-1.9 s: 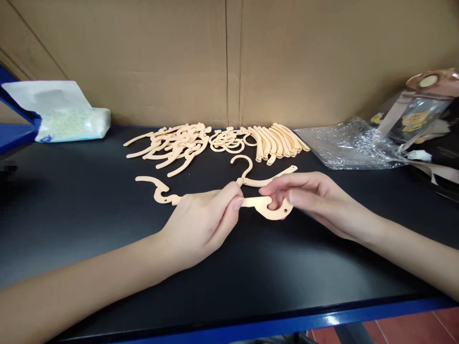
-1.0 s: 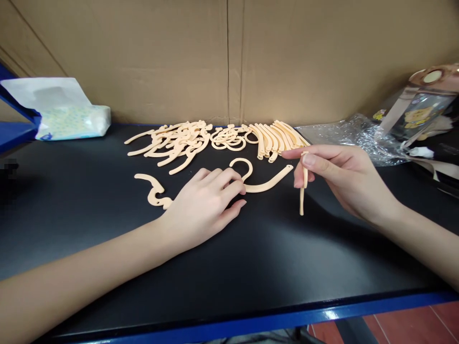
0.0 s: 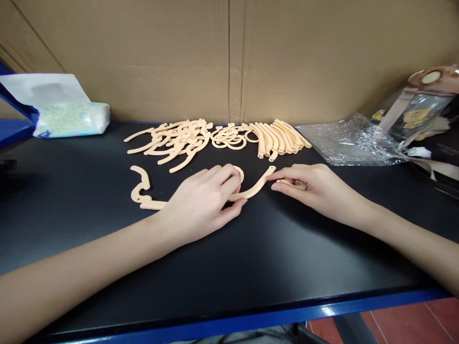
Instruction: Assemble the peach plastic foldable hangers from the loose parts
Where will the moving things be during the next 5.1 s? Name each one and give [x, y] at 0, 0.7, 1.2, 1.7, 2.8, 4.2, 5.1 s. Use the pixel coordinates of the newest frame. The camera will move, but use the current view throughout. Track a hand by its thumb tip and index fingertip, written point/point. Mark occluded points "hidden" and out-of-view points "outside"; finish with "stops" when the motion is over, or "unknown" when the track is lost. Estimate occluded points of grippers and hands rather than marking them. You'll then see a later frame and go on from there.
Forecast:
peach foldable hanger: [226, 197] [223, 198] [206, 194] [199, 188] [195, 189] [196, 188] [194, 184]
notched peach hanger end piece: [288, 183] [295, 182] [291, 193] [287, 190] [291, 192] [285, 193] [287, 199]
right hand: [274, 186]/[266, 184] [276, 185]/[269, 178] [270, 198]/[260, 189] [279, 188]/[274, 191] [270, 197]/[273, 196] [270, 185]/[279, 190] [270, 193]/[280, 198]

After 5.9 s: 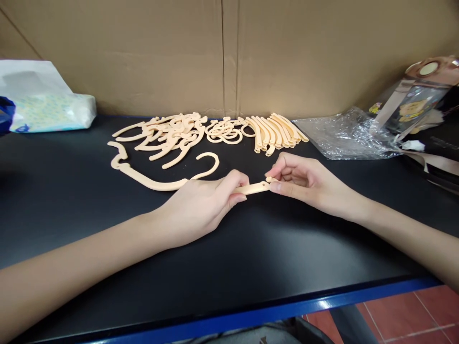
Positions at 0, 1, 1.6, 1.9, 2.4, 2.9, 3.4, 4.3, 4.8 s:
peach foldable hanger: [189, 182] [186, 180] [186, 179] [185, 179] [186, 182] [189, 180] [196, 188] [231, 173] [238, 159]
notched peach hanger end piece: [281, 182] [279, 194] [283, 181] [277, 181] [279, 190] [284, 191] [283, 186] [298, 153] [301, 151]
left hand: [240, 194]/[240, 192] [241, 191]/[241, 188] [240, 189]/[239, 184] [240, 189]/[239, 184] [239, 191]/[239, 189] [243, 195]/[243, 192] [245, 202]/[249, 192] [231, 187]/[242, 175] [195, 176]/[198, 178]
right hand: [265, 193]/[273, 184] [262, 193]/[272, 186] [267, 191]/[260, 170] [266, 193]/[268, 178] [264, 200]/[265, 189] [265, 199]/[255, 173] [269, 193]/[261, 190] [290, 164]/[286, 162] [289, 160]/[290, 157]

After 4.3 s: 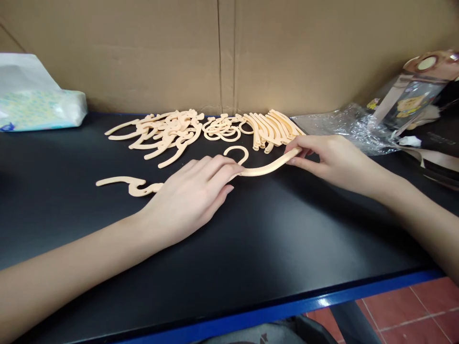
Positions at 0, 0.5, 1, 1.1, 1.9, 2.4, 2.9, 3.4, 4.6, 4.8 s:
peach foldable hanger: [229, 171] [237, 157] [237, 154] [237, 154] [239, 156] [243, 161] [242, 161] [243, 160] [256, 190] [255, 190]
notched peach hanger end piece: [298, 150] [301, 148] [301, 147] [299, 148] [291, 158] [294, 157] [292, 161] [293, 160] [276, 168] [271, 165]
left hand: [230, 186]/[241, 173] [193, 175]/[196, 177] [166, 183]/[184, 188] [170, 179]/[184, 189] [194, 173]/[176, 175] [172, 174]/[174, 188] [204, 184]/[190, 187] [191, 184]/[215, 168] [219, 191]/[236, 184] [223, 193]/[235, 190]
right hand: [290, 161]/[285, 159] [289, 157]/[289, 154] [289, 156]/[291, 153] [289, 157]/[291, 154] [289, 164]/[286, 154] [294, 164]/[282, 158] [293, 166]/[282, 160] [293, 167]/[283, 159] [286, 173]/[268, 165] [282, 176]/[266, 164]

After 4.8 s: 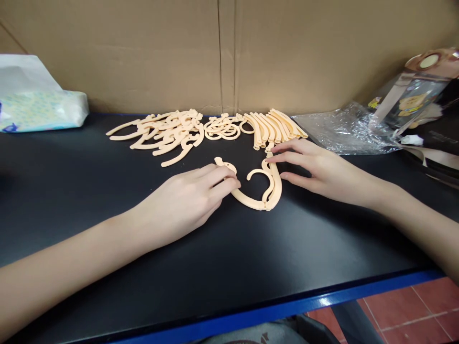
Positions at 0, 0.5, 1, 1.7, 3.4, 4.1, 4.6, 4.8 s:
peach foldable hanger: [255, 189] [251, 188] [252, 188] [249, 200] [140, 172] [123, 167] stops
notched peach hanger end piece: [271, 164] [257, 167] [255, 168] [257, 188] hidden [121, 157] stops
left hand: [223, 192]/[236, 190] [225, 193]/[239, 189] [229, 199]/[244, 191] [241, 216]/[255, 191] [174, 153]/[165, 138] [217, 181]/[218, 159] [213, 179]/[204, 154] [199, 170]/[195, 150]
right hand: [283, 175]/[267, 164] [276, 183]/[261, 176] [276, 188]/[258, 180] [275, 203]/[249, 192] [276, 198]/[259, 188] stops

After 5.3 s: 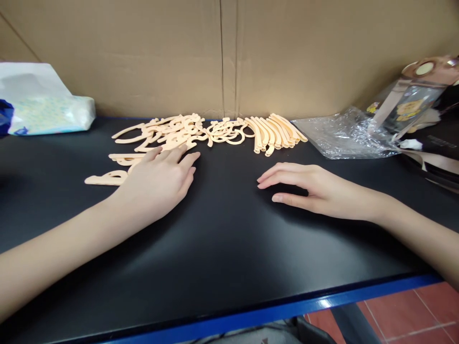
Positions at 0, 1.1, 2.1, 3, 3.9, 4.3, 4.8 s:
notched peach hanger end piece: [181, 146] [248, 204] stops
notched peach hanger end piece: hidden hidden [171, 142] [233, 173] [238, 181] [237, 199] [237, 199]
left hand: [195, 168]/[196, 154] [216, 179]/[211, 155] [194, 159]/[181, 153] [230, 199]/[229, 187] [242, 229]/[248, 199] [243, 230]/[251, 202] [244, 231]/[253, 206]

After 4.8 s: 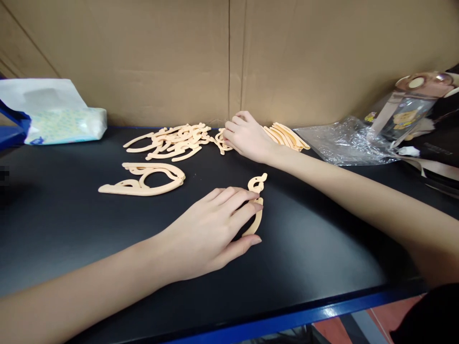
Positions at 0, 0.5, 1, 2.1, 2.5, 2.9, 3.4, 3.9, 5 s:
peach hanger hook: [226, 140] [250, 129] [240, 192] [243, 197] stops
curved peach hanger arm: hidden hidden hidden [269, 145] [269, 145] [270, 145] [268, 147] [262, 154] [261, 155]
left hand: [258, 237]/[264, 212] [240, 204]/[257, 172] [243, 205]/[247, 180] [242, 208]/[244, 187] stops
right hand: [226, 135]/[226, 142] [254, 153]/[251, 156] [256, 196]/[255, 198] [271, 156]/[269, 146] [271, 155]/[271, 145] [271, 155]/[271, 147] [267, 160]/[264, 155] [266, 169]/[260, 164] [266, 161]/[265, 157]

